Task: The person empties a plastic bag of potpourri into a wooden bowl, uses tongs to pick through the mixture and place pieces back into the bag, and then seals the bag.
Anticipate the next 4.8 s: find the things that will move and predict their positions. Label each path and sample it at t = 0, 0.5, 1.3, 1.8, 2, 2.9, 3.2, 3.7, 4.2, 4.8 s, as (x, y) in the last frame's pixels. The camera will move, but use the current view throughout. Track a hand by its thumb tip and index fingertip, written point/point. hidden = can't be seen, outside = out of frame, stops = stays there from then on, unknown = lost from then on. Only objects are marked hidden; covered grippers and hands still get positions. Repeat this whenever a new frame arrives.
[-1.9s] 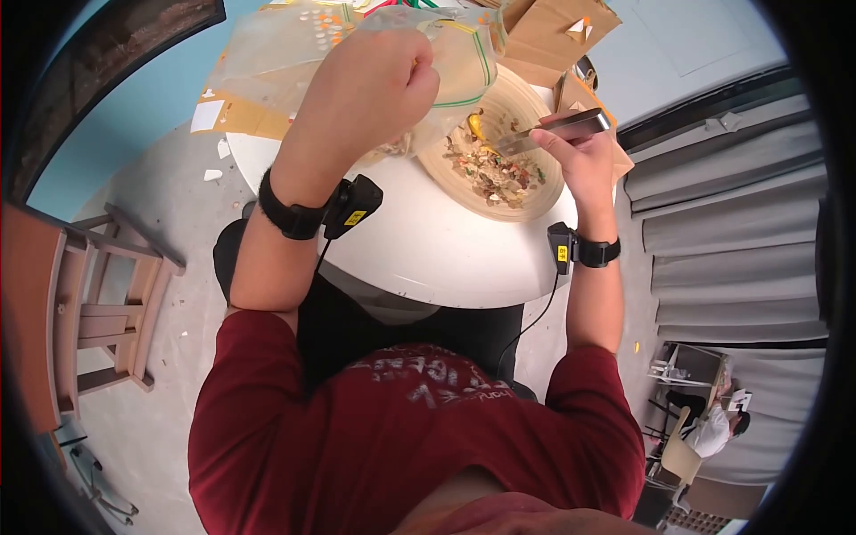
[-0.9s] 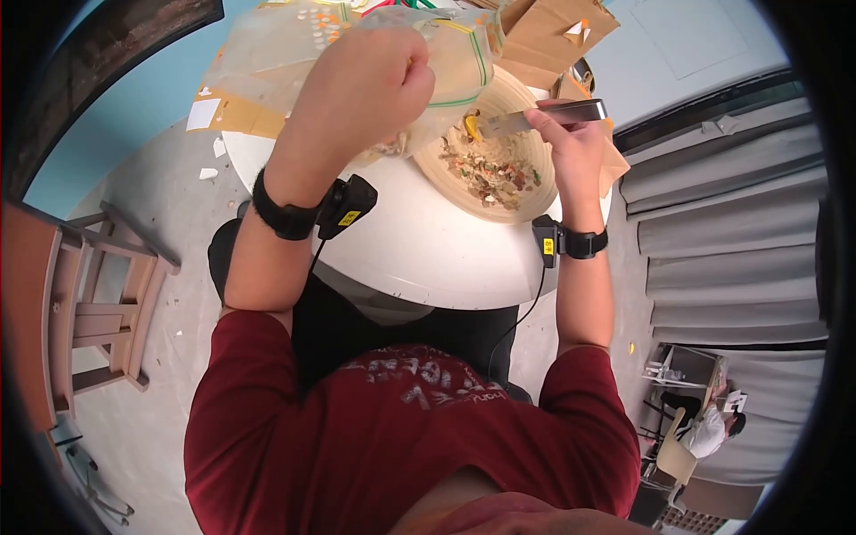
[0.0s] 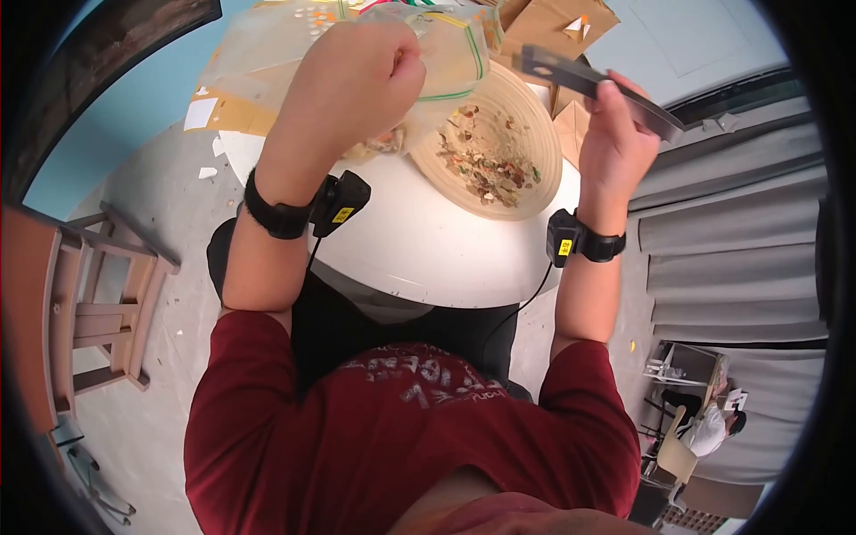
metal tongs: (599, 88) (518, 92) (580, 200) (537, 235) (544, 213) (546, 210) (595, 147) (574, 158) (565, 146) (569, 137)
right hand: (596, 86)/(600, 70) (499, 91)/(510, 88) (541, 212)/(553, 184) (518, 237)/(532, 208) (521, 216)/(534, 192) (520, 206)/(530, 193) (563, 143)/(588, 123) (551, 161)/(566, 146) (547, 157)/(553, 157) (554, 138)/(558, 139)

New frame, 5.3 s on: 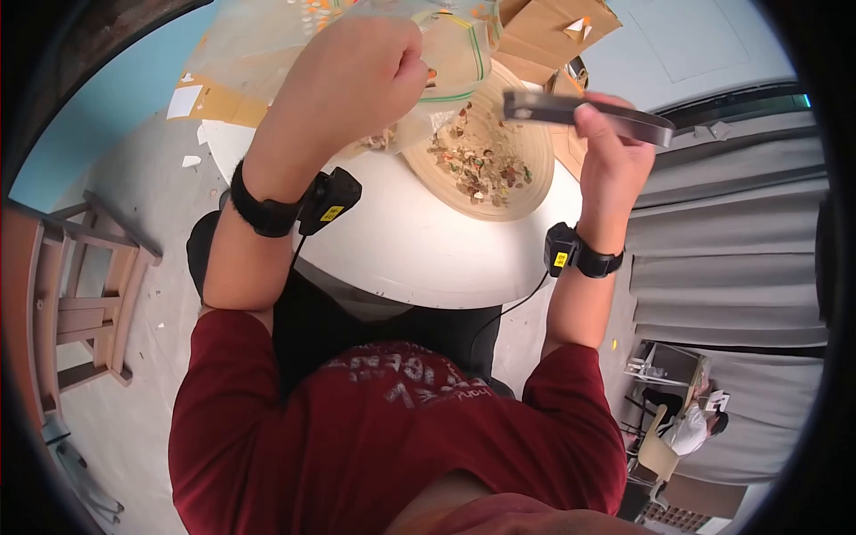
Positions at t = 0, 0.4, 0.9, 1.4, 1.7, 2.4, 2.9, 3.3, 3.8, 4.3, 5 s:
metal tongs: (586, 116) (538, 159) (544, 148) (599, 76) (576, 155) (548, 177) (536, 138) stops
clear zip bag with green and yellow seal: (431, 83) (433, 82) (437, 81) (439, 79) (447, 67) (446, 89) (459, 138) (489, 197) (504, 240) (522, 226) (530, 233)
left hand: (406, 58)/(403, 62) (416, 58)/(410, 62) (414, 58)/(408, 60) (420, 59)/(405, 65) (452, 101)/(416, 75) (426, 77)/(385, 85) (436, 107)/(403, 93) (458, 168)/(432, 144) (475, 221)/(477, 208) (460, 210)/(468, 188) (492, 206)/(493, 194)
right hand: (571, 113)/(581, 98) (522, 163)/(526, 156) (531, 146)/(536, 140) (602, 80)/(609, 61) (566, 156)/(571, 159) (570, 201)/(574, 187) (554, 173)/(558, 171) (554, 166)/(561, 165) (544, 212)/(541, 183) (574, 226)/(574, 225) (570, 211)/(575, 210)

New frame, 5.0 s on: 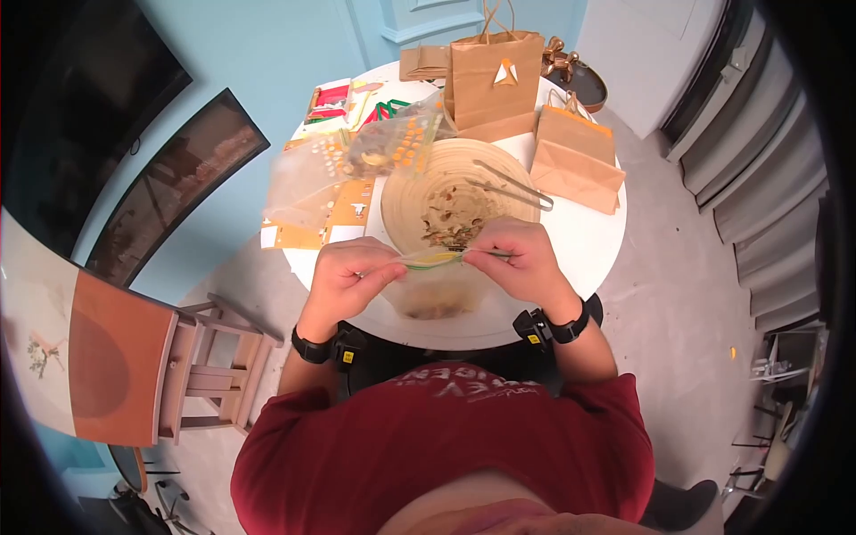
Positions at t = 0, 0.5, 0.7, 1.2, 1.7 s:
clear zip bag with green and yellow seal: (435, 284) (436, 290) stops
left hand: (401, 275)/(399, 268) (415, 275)/(407, 266) (426, 277)/(418, 272) (421, 281)/(420, 276) (395, 288)/(387, 284)
right hand: (469, 258)/(475, 256) (459, 270)/(463, 263) (453, 273)/(456, 268) (445, 279)/(451, 274) (484, 277)/(493, 274)

